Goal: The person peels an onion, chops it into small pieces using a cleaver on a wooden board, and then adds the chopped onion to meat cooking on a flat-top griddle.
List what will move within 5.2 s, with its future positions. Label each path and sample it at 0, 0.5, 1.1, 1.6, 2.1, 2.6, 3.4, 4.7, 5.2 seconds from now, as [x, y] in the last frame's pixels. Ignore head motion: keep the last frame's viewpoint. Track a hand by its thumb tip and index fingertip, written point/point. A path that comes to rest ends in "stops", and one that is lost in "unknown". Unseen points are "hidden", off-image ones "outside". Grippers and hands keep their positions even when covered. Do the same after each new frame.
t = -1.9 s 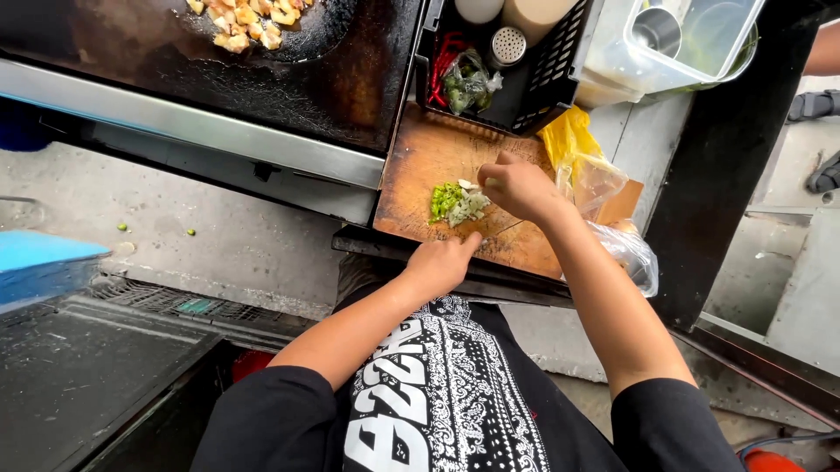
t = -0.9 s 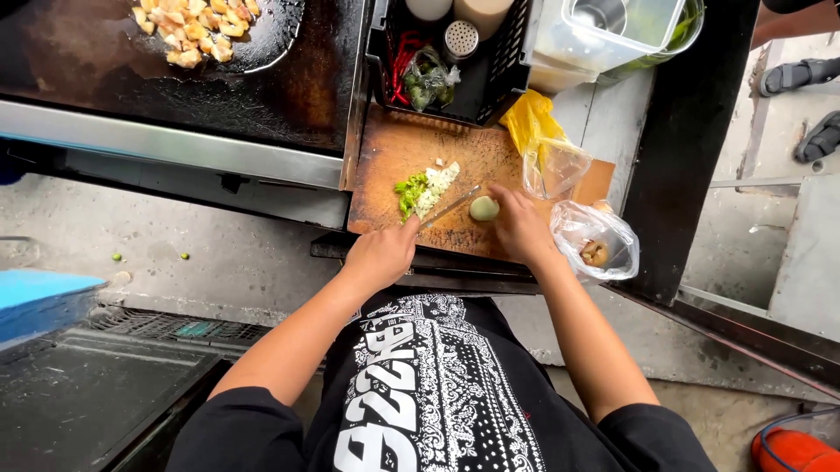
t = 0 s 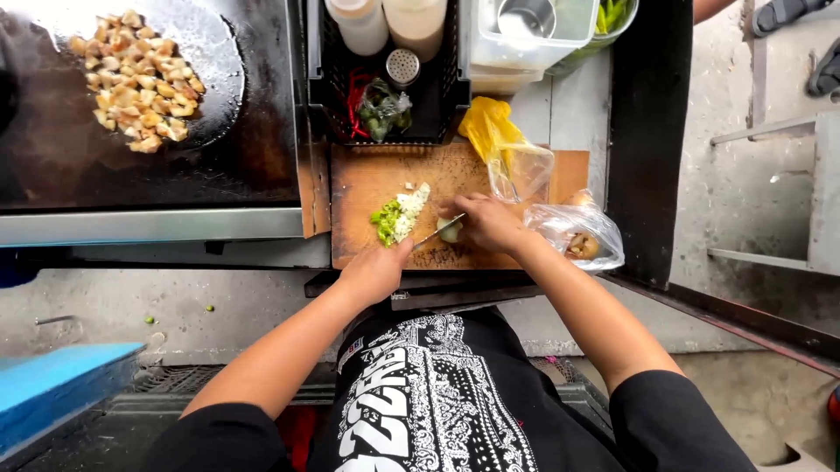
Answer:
steel cleaver: [438, 229] [423, 232] [426, 237] [416, 237] [427, 237] [422, 193] [437, 177] [439, 197] [441, 191]
peeled onion chunk: [450, 229] [446, 224] [474, 220] [478, 221] [482, 223] stops
peeled onion chunk: hidden hidden [443, 218] [441, 226] [435, 232] [422, 226] [424, 223] [431, 230] [431, 230]
left hand: [391, 260]/[411, 240] [371, 261]/[383, 254] [379, 274]/[385, 268] [368, 266]/[377, 263] [385, 264]/[399, 254] [403, 250]/[402, 230] [423, 241]/[419, 222] stops
right hand: [459, 236]/[443, 208] [435, 248]/[464, 192] [466, 232]/[482, 198] [449, 234]/[439, 218] [445, 234]/[440, 222] [427, 236]/[429, 224] [428, 235]/[435, 235] [435, 236]/[441, 240] [435, 237]/[440, 240]

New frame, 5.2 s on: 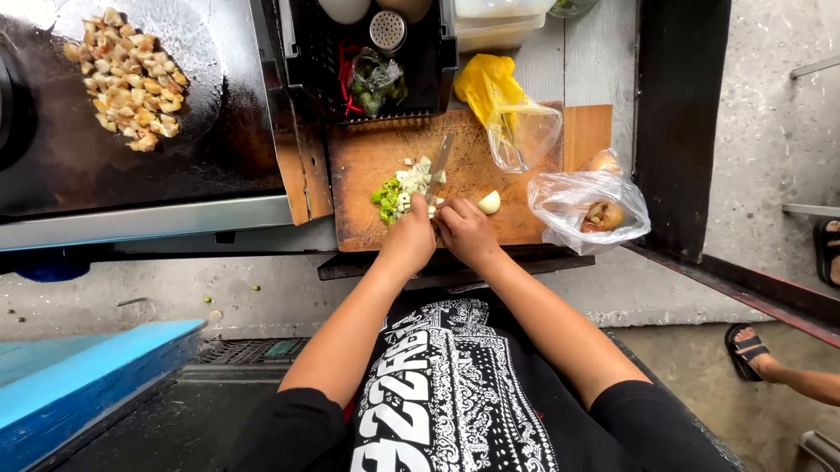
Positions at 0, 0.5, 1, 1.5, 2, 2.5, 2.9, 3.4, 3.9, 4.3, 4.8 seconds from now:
steel cleaver: [438, 167] [442, 159] [431, 178] [395, 175] [413, 232] [398, 236] [406, 242] [390, 217] [384, 213] [382, 218] [362, 228]
peeled onion chunk: [490, 202] [490, 202] [490, 202] [490, 202] [490, 202] [490, 202] [487, 203] [485, 203] [510, 210] [461, 93] [435, 90]
left hand: [427, 223]/[421, 205] [428, 217]/[419, 196] [418, 222]/[409, 206] [378, 230]/[382, 216] [394, 261]/[385, 243] [380, 270]/[368, 252] [385, 281]/[378, 254] [369, 262]/[372, 249] [367, 261]/[371, 257] [369, 269]/[367, 260] [343, 277]/[345, 267]
right hand: [439, 215]/[443, 218] [437, 216]/[443, 218] [440, 216]/[442, 218] [447, 187]/[438, 182] [414, 207]/[429, 198] [404, 213]/[423, 196] [426, 186]/[425, 182] [500, 223]/[486, 188] [504, 218]/[516, 201] [461, 110]/[475, 82] [415, 81]/[412, 71]

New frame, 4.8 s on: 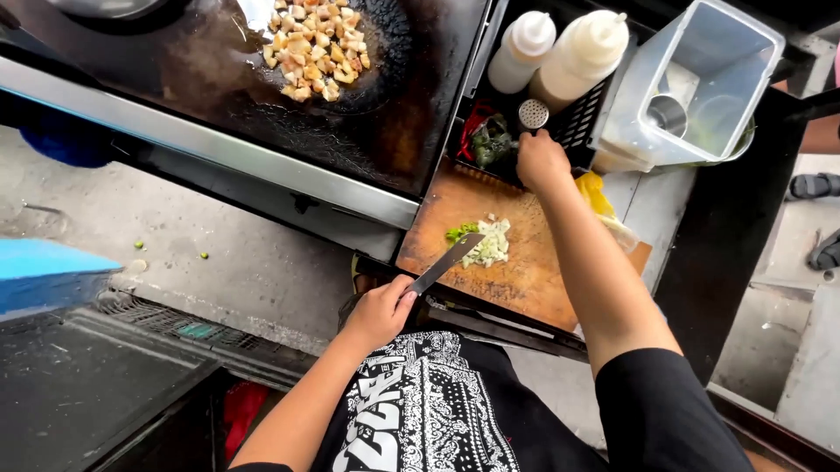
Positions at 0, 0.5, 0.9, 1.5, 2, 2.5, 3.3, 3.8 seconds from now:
steel cleaver: [448, 260] [431, 251] [459, 250] [429, 257] [453, 242] [421, 277] [422, 105] [395, 58]
wooden cutting board: [501, 248] [501, 248] [501, 248] [506, 244] [507, 246] [510, 282] [592, 223] [515, 114]
peeled onion chunk: [558, 180] [527, 167] stops
pile of chopped onion and green chili: [482, 241] [482, 241] [482, 241] [482, 241] [484, 243] [474, 284] [525, 207] [372, 51]
left hand: [412, 296]/[412, 287] [393, 278]/[397, 275] [423, 279]/[426, 279] [405, 289]/[408, 282] [422, 271]/[421, 262] [402, 310]/[406, 301] [368, 195]/[353, 214] [349, 102]/[350, 97]
right hand: [528, 162]/[527, 153] [553, 297]/[555, 294] [564, 237]/[569, 214] [586, 284]/[627, 271] [578, 267]/[607, 284] [596, 284]/[601, 288] [724, 322]/[733, 256] [591, 205]/[622, 171]

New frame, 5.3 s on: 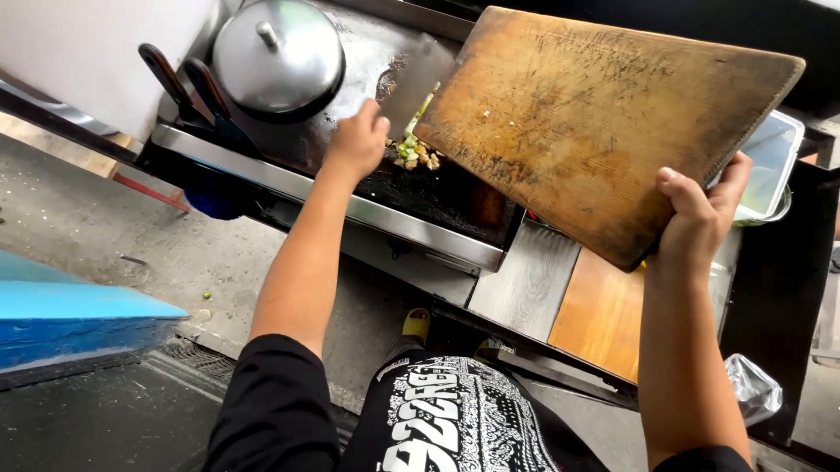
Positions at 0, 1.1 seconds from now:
steel cleaver: [413, 87] [543, 303]
wooden cutting board: [597, 125] [574, 299]
left hand: [380, 114]/[376, 112] [518, 347]/[519, 318]
right hand: [671, 184]/[711, 157] [661, 344]/[671, 322]

